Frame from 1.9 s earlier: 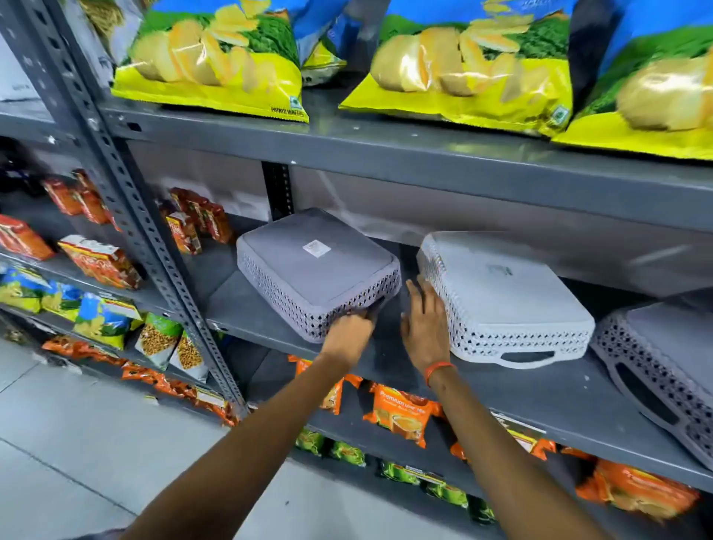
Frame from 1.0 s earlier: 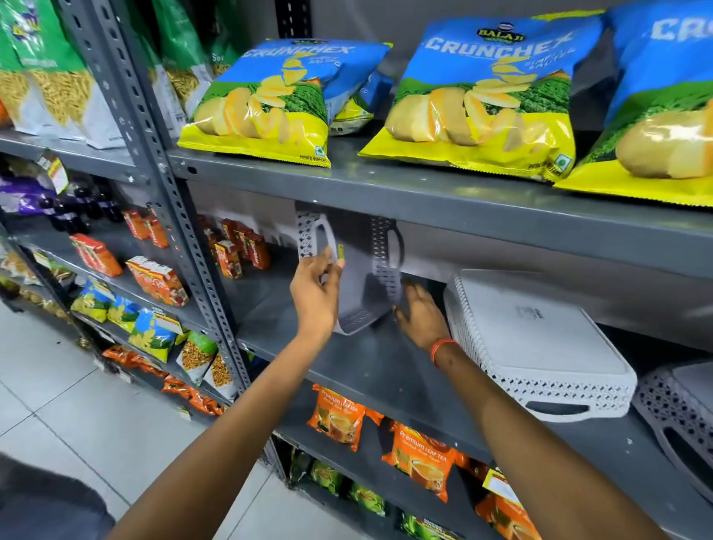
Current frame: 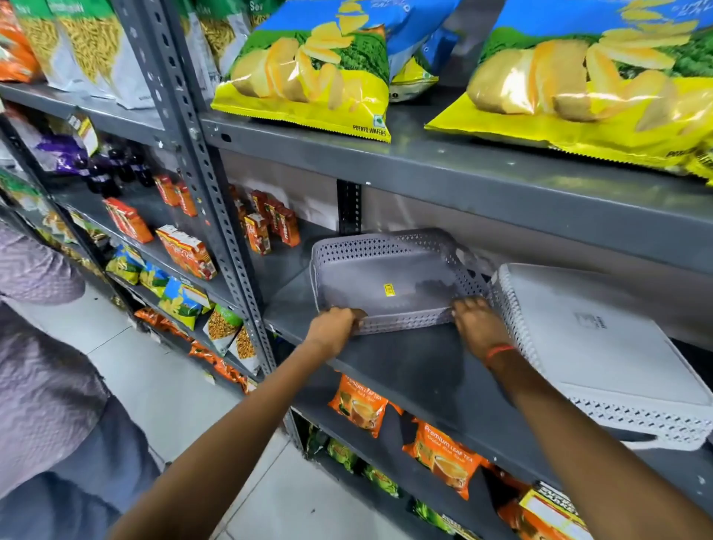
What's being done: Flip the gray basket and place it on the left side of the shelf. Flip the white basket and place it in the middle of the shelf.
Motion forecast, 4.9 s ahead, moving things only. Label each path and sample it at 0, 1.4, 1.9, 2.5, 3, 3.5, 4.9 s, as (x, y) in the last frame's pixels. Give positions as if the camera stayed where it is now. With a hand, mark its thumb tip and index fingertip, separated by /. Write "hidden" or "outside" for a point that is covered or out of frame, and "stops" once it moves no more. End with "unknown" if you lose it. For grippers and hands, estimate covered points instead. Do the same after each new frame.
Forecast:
gray perforated plastic basket: (392, 281) (358, 288) stops
white perforated plastic basket: (596, 351) (596, 351) (605, 357) (617, 338) (588, 321) (599, 336) (568, 362)
left hand: (345, 322)/(357, 317) (485, 337)/(492, 310) (606, 444)/(616, 427) (622, 395)/(624, 381) (531, 319)/(549, 324) (568, 395)/(571, 373) (461, 375)/(485, 371)
right hand: (454, 314)/(453, 311) (608, 368)/(616, 342) (703, 450)/(706, 429) (676, 390)/(666, 360) (625, 401)/(619, 388) (628, 399)/(609, 379) (610, 450)/(606, 439)

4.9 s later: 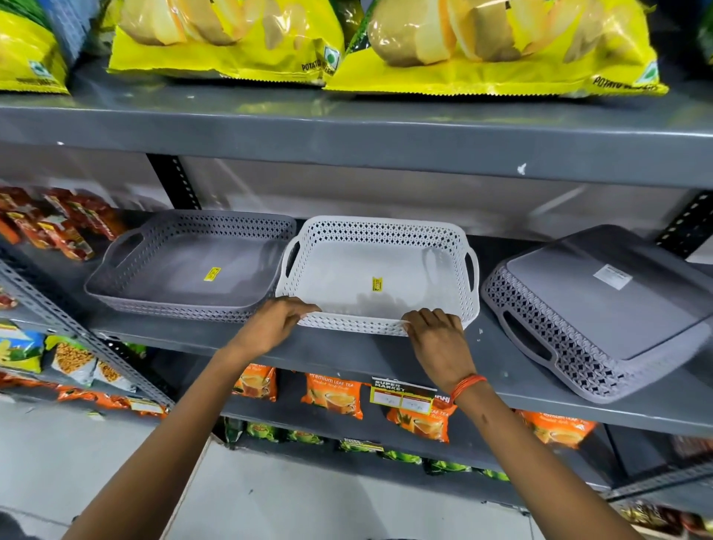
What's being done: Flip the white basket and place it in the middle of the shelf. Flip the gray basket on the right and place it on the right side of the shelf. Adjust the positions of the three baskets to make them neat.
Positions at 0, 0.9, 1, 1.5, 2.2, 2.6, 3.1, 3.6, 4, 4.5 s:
gray perforated plastic basket: (599, 306) (599, 306) (599, 306) (608, 280) (629, 262) (607, 265) (615, 296) (624, 307) (613, 312) (598, 308)
left hand: (293, 314)/(315, 304) (484, 326)/(494, 310) (517, 340)/(523, 324) (593, 329)/(581, 323) (559, 252)/(572, 254) (574, 304)/(553, 289) (535, 343)/(532, 330) (524, 352)/(524, 340) (489, 327)/(500, 306) (298, 257)/(280, 251)
right hand: (416, 333)/(411, 325) (572, 321)/(559, 305) (618, 320)/(606, 303) outside (637, 346)/(624, 342) (631, 319)/(620, 310) (619, 358)/(609, 348) (612, 372)/(604, 359) (562, 358)/(560, 341) (466, 278)/(485, 272)

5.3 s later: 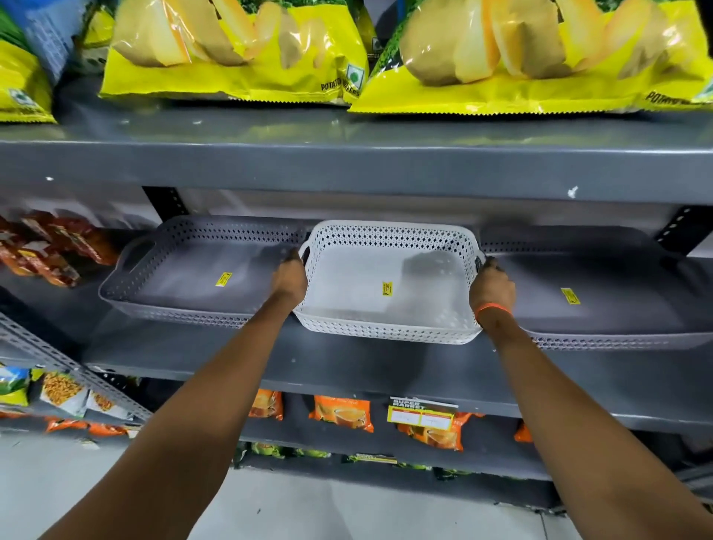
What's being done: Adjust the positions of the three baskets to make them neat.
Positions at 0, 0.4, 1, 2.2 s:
gray perforated plastic basket: (204, 272) (186, 296) (182, 300) (182, 301)
white perforated plastic basket: (389, 281) (386, 309) stops
gray perforated plastic basket: (596, 288) (609, 321) (621, 339) (630, 340)
left hand: (291, 271)/(289, 258) (276, 300)/(277, 278) (275, 305)/(276, 285) (281, 303)/(272, 279)
right hand: (490, 284)/(491, 271) (494, 308)/(497, 296) (494, 324)/(500, 305) (488, 325)/(498, 302)

